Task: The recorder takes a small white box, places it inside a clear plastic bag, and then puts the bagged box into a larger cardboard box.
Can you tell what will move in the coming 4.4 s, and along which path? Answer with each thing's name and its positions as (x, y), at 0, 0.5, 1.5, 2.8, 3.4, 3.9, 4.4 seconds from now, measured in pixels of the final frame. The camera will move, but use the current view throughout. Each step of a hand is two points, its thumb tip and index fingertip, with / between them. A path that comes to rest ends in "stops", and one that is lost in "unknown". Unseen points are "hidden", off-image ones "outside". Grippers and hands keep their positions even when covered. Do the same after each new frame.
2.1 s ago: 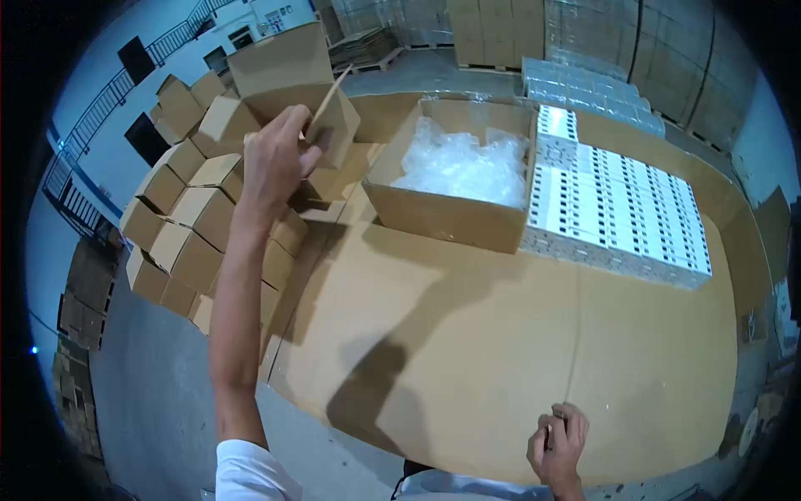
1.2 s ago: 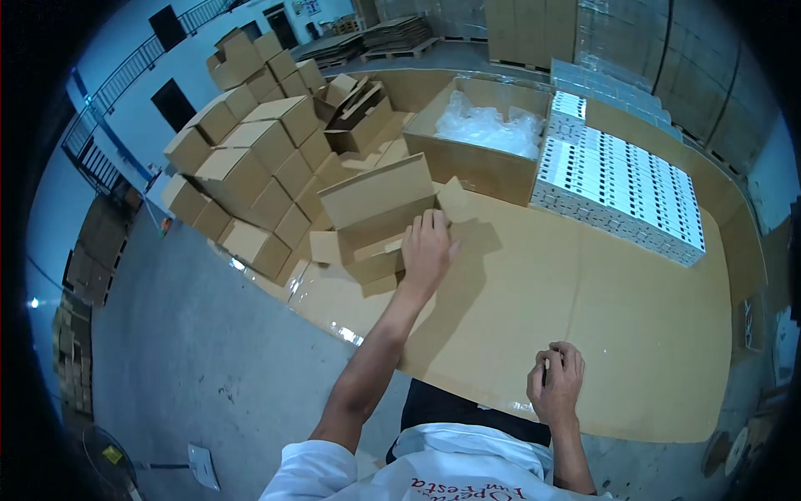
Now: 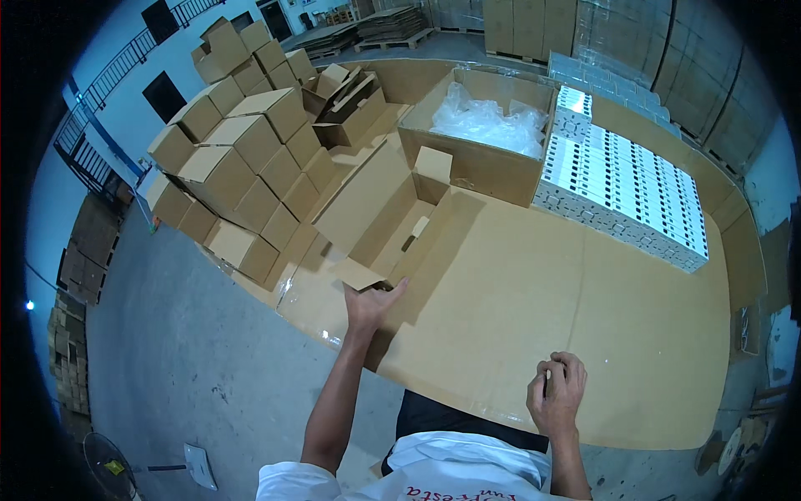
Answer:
long open cardboard box: (392, 228) (403, 205) (406, 186) stops
small white box: hidden hidden hidden (551, 279) (553, 277) (554, 275) (561, 258)
left hand: (402, 284)/(383, 272) (429, 255)/(384, 235) (539, 317)/(538, 291) (533, 255)/(537, 272) (539, 274)/(538, 254) (535, 280)/(538, 259) (538, 187)/(533, 179)
right hand: (544, 378)/(545, 369) (548, 379)/(550, 369) (604, 191)/(610, 176) (561, 302)/(561, 284) (562, 298)/(571, 282) (565, 292)/(571, 278) (565, 279)/(580, 255)

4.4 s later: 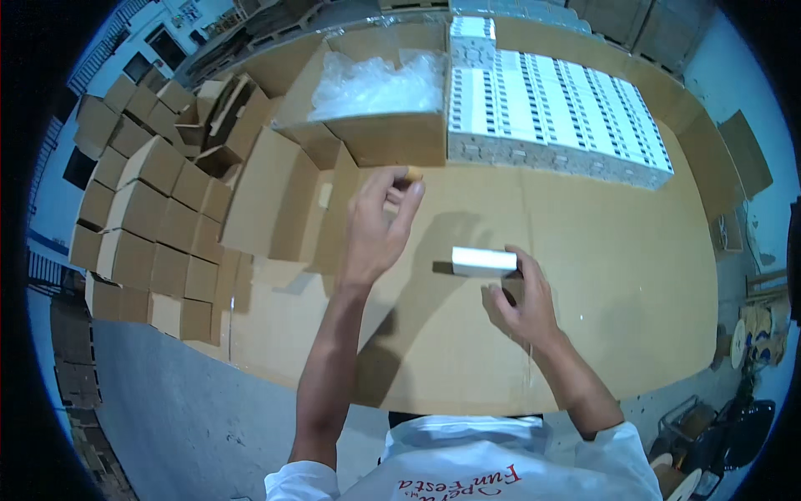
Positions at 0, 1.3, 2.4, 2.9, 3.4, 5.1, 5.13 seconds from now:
small white box: (484, 262) (493, 286) (493, 286) (493, 286) (493, 286) (514, 239) (513, 240)
clear plastic bag: hidden (364, 159) (480, 374) (487, 378) (484, 363) (471, 305) (471, 305)
left hand: (419, 189)/(411, 176) (301, 174)/(284, 147) (446, 375)/(429, 352) (485, 360)/(492, 331) (462, 341)/(467, 322) (458, 328)/(462, 296) (458, 328)/(462, 295)
right hand: (496, 289)/(510, 250) (505, 322)/(523, 272) (512, 360)/(511, 353) (511, 351)/(504, 348) (511, 340)/(511, 333) (536, 256)/(554, 240) (536, 258)/(554, 241)

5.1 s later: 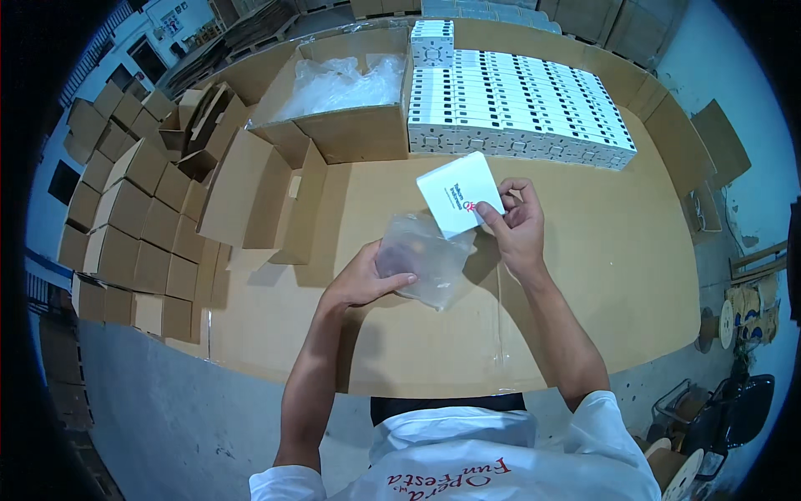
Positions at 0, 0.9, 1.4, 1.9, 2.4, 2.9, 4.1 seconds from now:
small white box: (459, 194) (433, 229) (421, 216) (416, 232) (421, 235) (421, 249) (439, 235)
clear plastic bag: (425, 259) (421, 269) (412, 250) (416, 243) (421, 235) (421, 247) (439, 237)
left hand: (414, 281)/(417, 252) (416, 253)/(417, 229) (391, 226)/(398, 213) (372, 223)/(391, 209) (378, 224)/(393, 203) (411, 253)/(411, 233) (404, 220)/(415, 216)
right hand: (480, 205)/(497, 190) (455, 216)/(460, 205) (425, 238)/(426, 226) (447, 221)/(430, 212) (464, 215)/(445, 214) (450, 248)/(439, 234) (464, 239)/(457, 222)

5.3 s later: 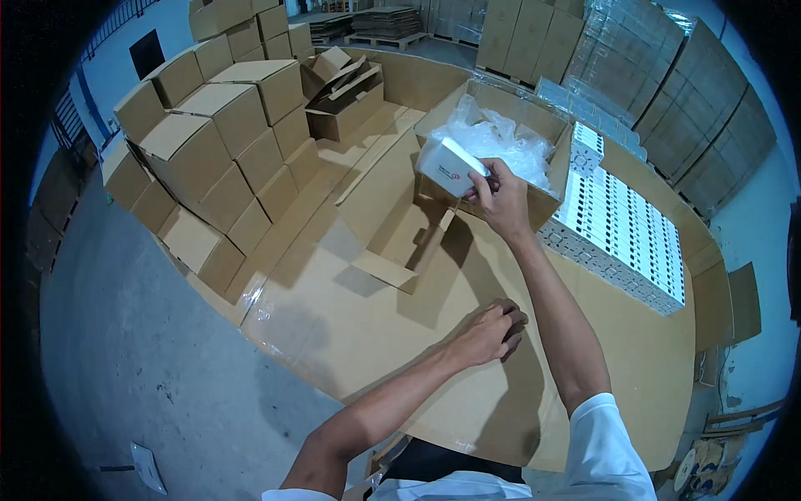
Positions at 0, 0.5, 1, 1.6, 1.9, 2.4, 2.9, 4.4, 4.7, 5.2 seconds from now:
small white box: (453, 167) (446, 164) (439, 182) (449, 167) stops
clear plastic bag: (451, 165) (443, 163) (437, 182) (449, 167) stops
small white box: hidden hidden hidden hidden (617, 136) (623, 171) (567, 307) (587, 292) (583, 298) (577, 307)
clear plastic bag: hidden hidden hidden hidden hidden hidden hidden hidden (523, 124) (623, 236)
left hand: (517, 337)/(519, 321) (514, 328)/(518, 312) (519, 329)/(525, 312) (569, 300)/(575, 288) (574, 299)/(579, 287) (563, 309)/(564, 297) (557, 282)/(556, 276) (536, 120)/(532, 104) (517, 116)/(513, 101) (616, 226)/(621, 188)
right hand: (471, 172)/(474, 165) (462, 168)/(465, 156) (455, 185)/(458, 175) (630, 140)/(630, 127) (626, 150)/(629, 137) (636, 186)/(640, 173) (583, 332)/(590, 319) (603, 308)/(608, 294) (600, 314)/(605, 301) (592, 325)/(598, 310)

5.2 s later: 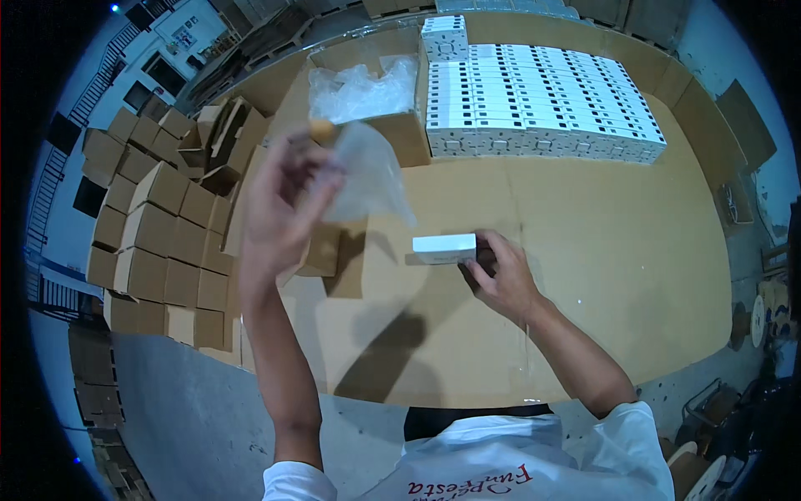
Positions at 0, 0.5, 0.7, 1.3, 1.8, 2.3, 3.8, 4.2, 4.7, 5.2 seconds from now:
small white box: (444, 248) (439, 251) (439, 251) (439, 251) (439, 251) (439, 251) (453, 253) (455, 276) (442, 287) (426, 285)
clear plastic bag: (365, 173) (456, 335) (449, 336) (443, 331) (436, 335) (443, 325) (432, 317) (434, 320) (435, 324) (425, 317)
left hand: (332, 177)/(317, 132) (452, 317)/(456, 286) (447, 317)/(451, 290) (446, 326)/(447, 290) (432, 321)/(431, 299) (428, 336)/(407, 283) (434, 340)/(435, 319) (433, 344)/(436, 317) (430, 325)/(430, 300) (411, 295)/(416, 286)
right hand: (469, 262)/(473, 240) (488, 267)/(490, 236) (502, 284)/(493, 267) (477, 309)/(478, 302) (472, 313)/(474, 308) (472, 305)/(477, 297) (478, 275)/(490, 248) (481, 284)/(486, 255) (467, 291)/(468, 268) (447, 310)/(452, 295)

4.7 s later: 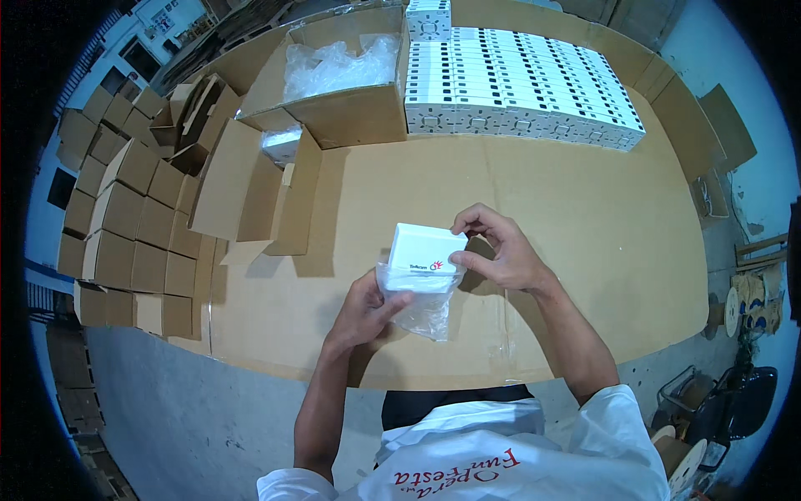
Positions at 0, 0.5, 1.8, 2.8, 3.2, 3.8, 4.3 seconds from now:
small white box: (425, 257) (407, 257) (416, 253) (403, 268) (409, 256) (309, 186) (234, 174)
clear plastic bag: (419, 297) (407, 291) (416, 252) (402, 261) (409, 260) (304, 186) (228, 176)
left hand: (413, 298)/(412, 272) (392, 266)/(396, 258) (402, 269)/(398, 247) (374, 250)/(387, 254) (385, 264)/(380, 234) (369, 287)/(348, 251) (347, 289)/(339, 271)
right hand: (454, 260)/(455, 234) (431, 281)/(436, 266) (437, 252)/(427, 236) (434, 267)/(418, 257) (424, 261)/(420, 242) (333, 191)/(335, 179) (247, 175)/(243, 158)

